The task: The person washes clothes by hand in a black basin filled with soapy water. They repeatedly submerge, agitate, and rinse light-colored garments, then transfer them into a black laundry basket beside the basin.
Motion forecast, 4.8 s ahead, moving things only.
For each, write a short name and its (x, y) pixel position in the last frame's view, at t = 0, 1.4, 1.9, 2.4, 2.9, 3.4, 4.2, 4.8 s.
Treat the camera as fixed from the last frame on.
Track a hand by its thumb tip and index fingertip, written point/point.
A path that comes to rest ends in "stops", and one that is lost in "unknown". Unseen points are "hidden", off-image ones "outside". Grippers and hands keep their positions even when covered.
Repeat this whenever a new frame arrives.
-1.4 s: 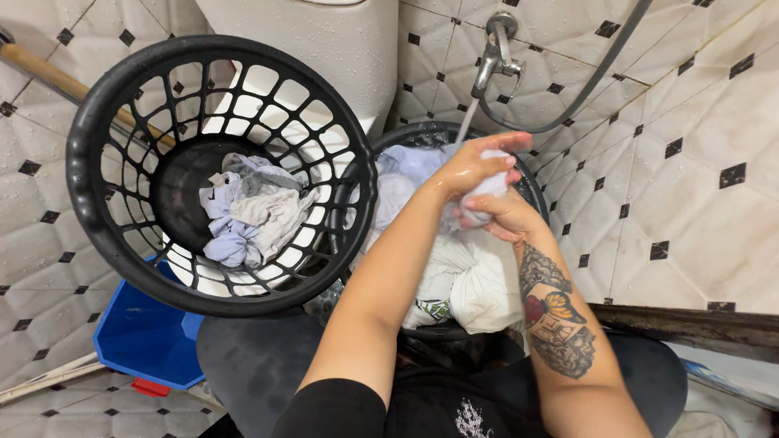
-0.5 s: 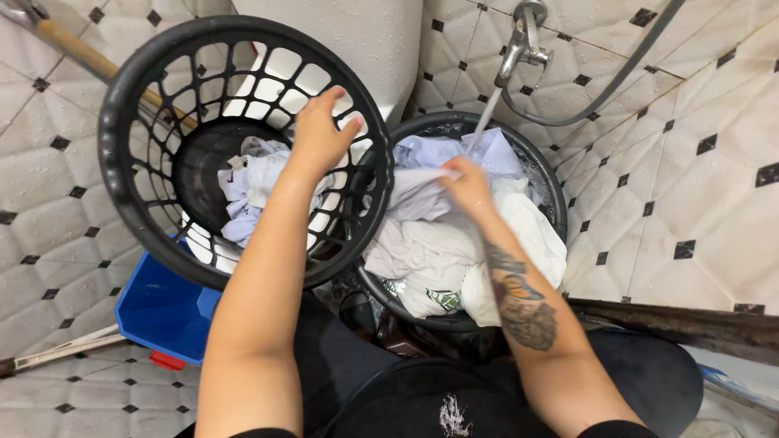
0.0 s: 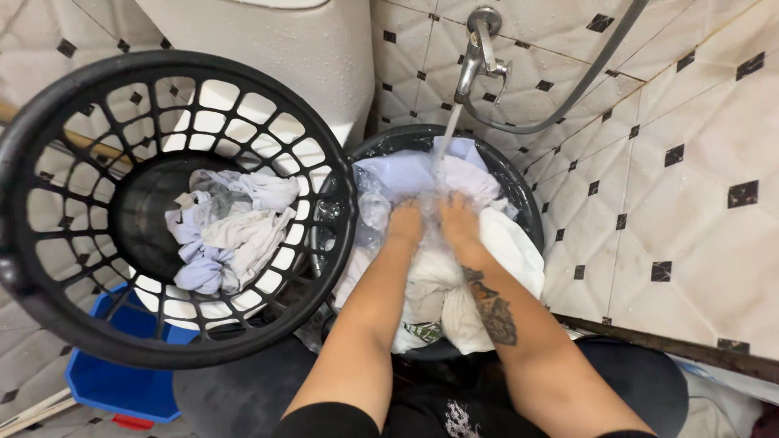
pale lilac garment: (450, 195) (428, 216) (442, 164) (454, 169) (427, 231) (527, 130) (446, 166) (428, 256)
left hand: (428, 223)/(423, 207) (430, 229)/(417, 207) (431, 127)/(438, 116) (415, 124)/(399, 105) (423, 233)/(422, 221) (470, 202)/(455, 159) (439, 157)/(439, 131) (447, 180)/(456, 186)
right hand: (440, 220)/(446, 193) (433, 227)/(436, 211) (482, 160)/(477, 153) (523, 149)/(527, 137) (433, 223)/(436, 209) (603, 106)/(606, 107) (485, 155)/(447, 139) (420, 255)/(428, 252)

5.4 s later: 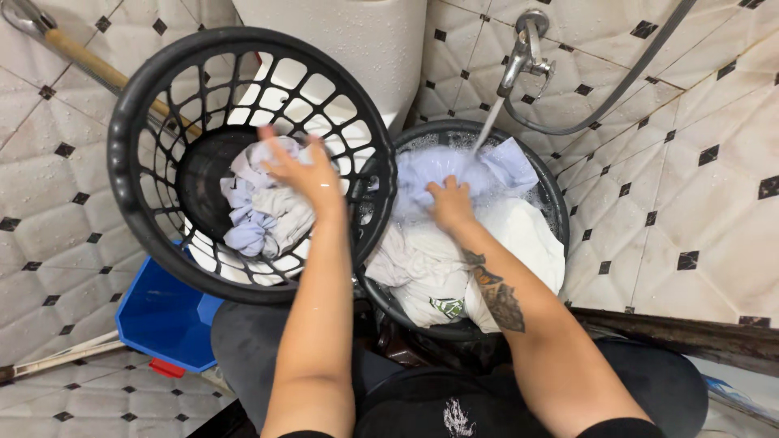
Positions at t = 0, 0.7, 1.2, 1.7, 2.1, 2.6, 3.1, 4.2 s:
small light blue garment: hidden hidden hidden hidden hidden hidden (461, 190) (453, 161)
lavender blue garment: (460, 174) (465, 185) (492, 173) (482, 116) (491, 174) (449, 185) (434, 164) (434, 164)
left hand: (314, 135)/(264, 124) (445, 211)/(443, 190) (493, 186)/(499, 161) outside (450, 195)/(460, 172) (437, 230)/(437, 226) (457, 195)/(456, 197) (449, 180)/(442, 180)
right hand: (426, 201)/(426, 183) (473, 207)/(487, 206) (497, 160)/(494, 156) (519, 159)/(521, 150) (466, 221)/(477, 198) (457, 230)/(456, 226) (462, 202)/(463, 201) (446, 183)/(449, 188)

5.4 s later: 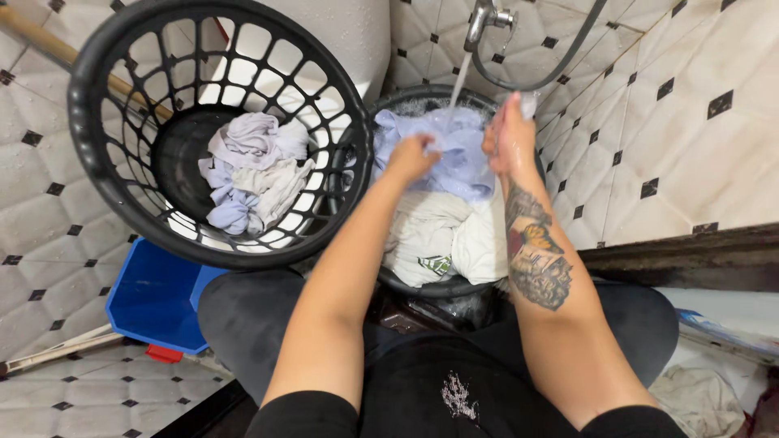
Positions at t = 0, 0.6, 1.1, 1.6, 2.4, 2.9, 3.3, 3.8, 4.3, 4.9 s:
black laundry basket: (219, 136) (219, 136) (219, 136) (219, 136) (219, 136) (219, 136) (168, 125) (69, 141) (113, 166) (113, 166)
small light blue garment: (523, 107) (243, 213) (243, 213) (243, 213) (243, 213) (243, 213) (243, 213) hidden hidden hidden
lavender blue garment: (441, 150) (446, 140) (431, 154) outside (447, 166) (448, 139) (430, 137) (430, 137) (441, 153) (440, 83)
left hand: (441, 155)/(432, 139) (412, 148)/(421, 135) (422, 201)/(426, 190) (448, 117)/(443, 109) (431, 196)/(427, 191) (290, 123)/(291, 105) (77, 201)/(36, 178) outside (425, 178)/(424, 157) (419, 18)/(418, 1)
right hand: (516, 102)/(509, 110) (428, 145)/(434, 128) (441, 194)/(442, 180) outside (444, 205)/(444, 189) (413, 146)/(415, 144) (328, 116)/(329, 94) (311, 133)/(310, 118) (435, 189)/(441, 170) (471, 112)/(476, 107)

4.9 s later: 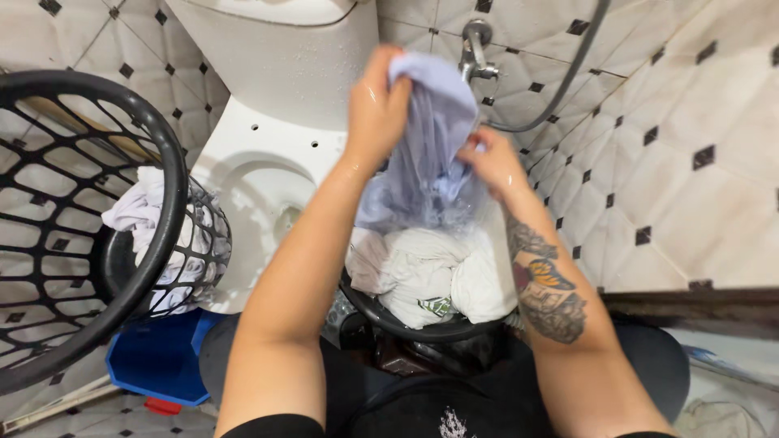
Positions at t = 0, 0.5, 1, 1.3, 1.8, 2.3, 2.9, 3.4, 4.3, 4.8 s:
lavender blue garment: (426, 140) (477, 127) (427, 199) (405, 208) (428, 148) (441, 200) (428, 197) (563, 95) (451, 172) (451, 180)
left hand: (404, 78)/(402, 63) (351, 151)/(342, 138) (409, 225)/(402, 206) (405, 238)/(398, 228) (446, 44)/(423, 42) (407, 212)/(409, 194) (422, 218)/(420, 205) (453, 190)/(423, 155) (397, 183)/(425, 148) (463, 168)/(471, 180)
right hand: (460, 155)/(465, 150) (558, 36)/(570, 11) (432, 208)/(435, 201) (433, 207)/(438, 206) (468, 160)/(472, 146) (468, 184)/(457, 158) (424, 228)/(424, 208) (639, 72)/(644, 50) (510, 149)/(464, 136) (450, 198)/(456, 193)

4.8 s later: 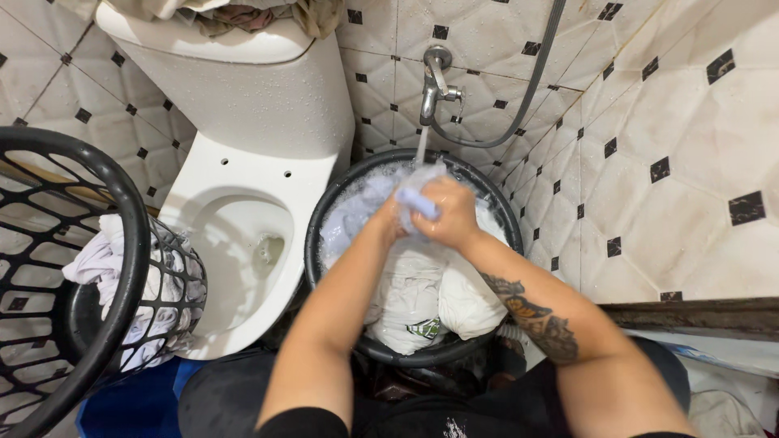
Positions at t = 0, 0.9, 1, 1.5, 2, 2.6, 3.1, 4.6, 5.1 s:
lavender blue garment: (419, 197) (42, 231) (65, 288) stops
lavender blue garment: (353, 213) (353, 213) (353, 213) (377, 216) (398, 216) (463, 140) (402, 208) (395, 224) (396, 235)
left hand: (432, 183)/(442, 192) outside outside (356, 214)/(356, 200) (400, 245)/(398, 229) (353, 148)/(376, 138) (406, 210)/(402, 198) (391, 224)/(383, 195) (389, 224)/(386, 218)
right hand: (419, 215)/(424, 209) (126, 196)/(107, 154) (145, 215)/(130, 189) (421, 208)/(410, 194) (425, 233)/(424, 232) (573, 85)/(607, 75) (410, 234)/(414, 216) (418, 241)/(423, 218) (413, 229)/(420, 229)

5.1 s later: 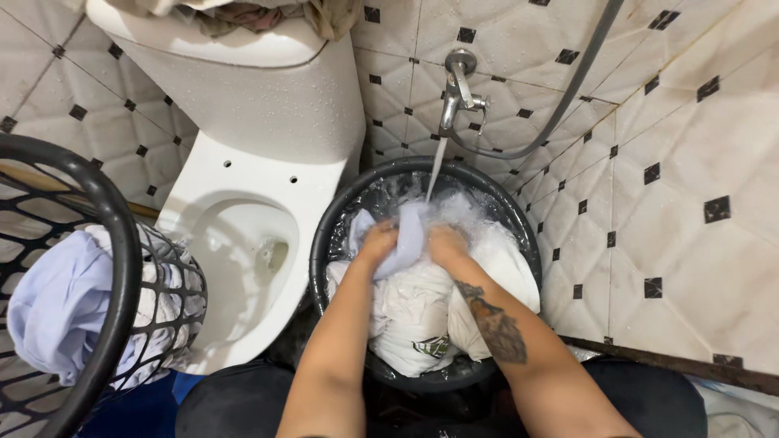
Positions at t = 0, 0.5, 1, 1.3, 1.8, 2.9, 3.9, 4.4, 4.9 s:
lavender blue garment: (408, 237) (531, 129) (464, 199) (427, 187) (445, 209) (50, 204) (51, 308) stops
small grey-white cloth: hidden hidden hidden hidden hidden hidden (441, 218) (412, 201) (426, 176)
left hand: (402, 228)/(398, 220) (420, 200)/(395, 178) (426, 168)/(445, 156) (390, 180)/(409, 171) (416, 182)/(429, 180) outside (408, 241)/(399, 234) (415, 195)/(412, 193) (407, 202)/(394, 180)
right hand: (426, 233)/(434, 232) (691, 161)/(649, 138) (481, 198)/(454, 191) (474, 175)/(446, 160) (479, 198)/(460, 190) (132, 216)/(124, 124) (451, 199)/(448, 202) (418, 221)/(412, 219) (451, 165)/(447, 162)

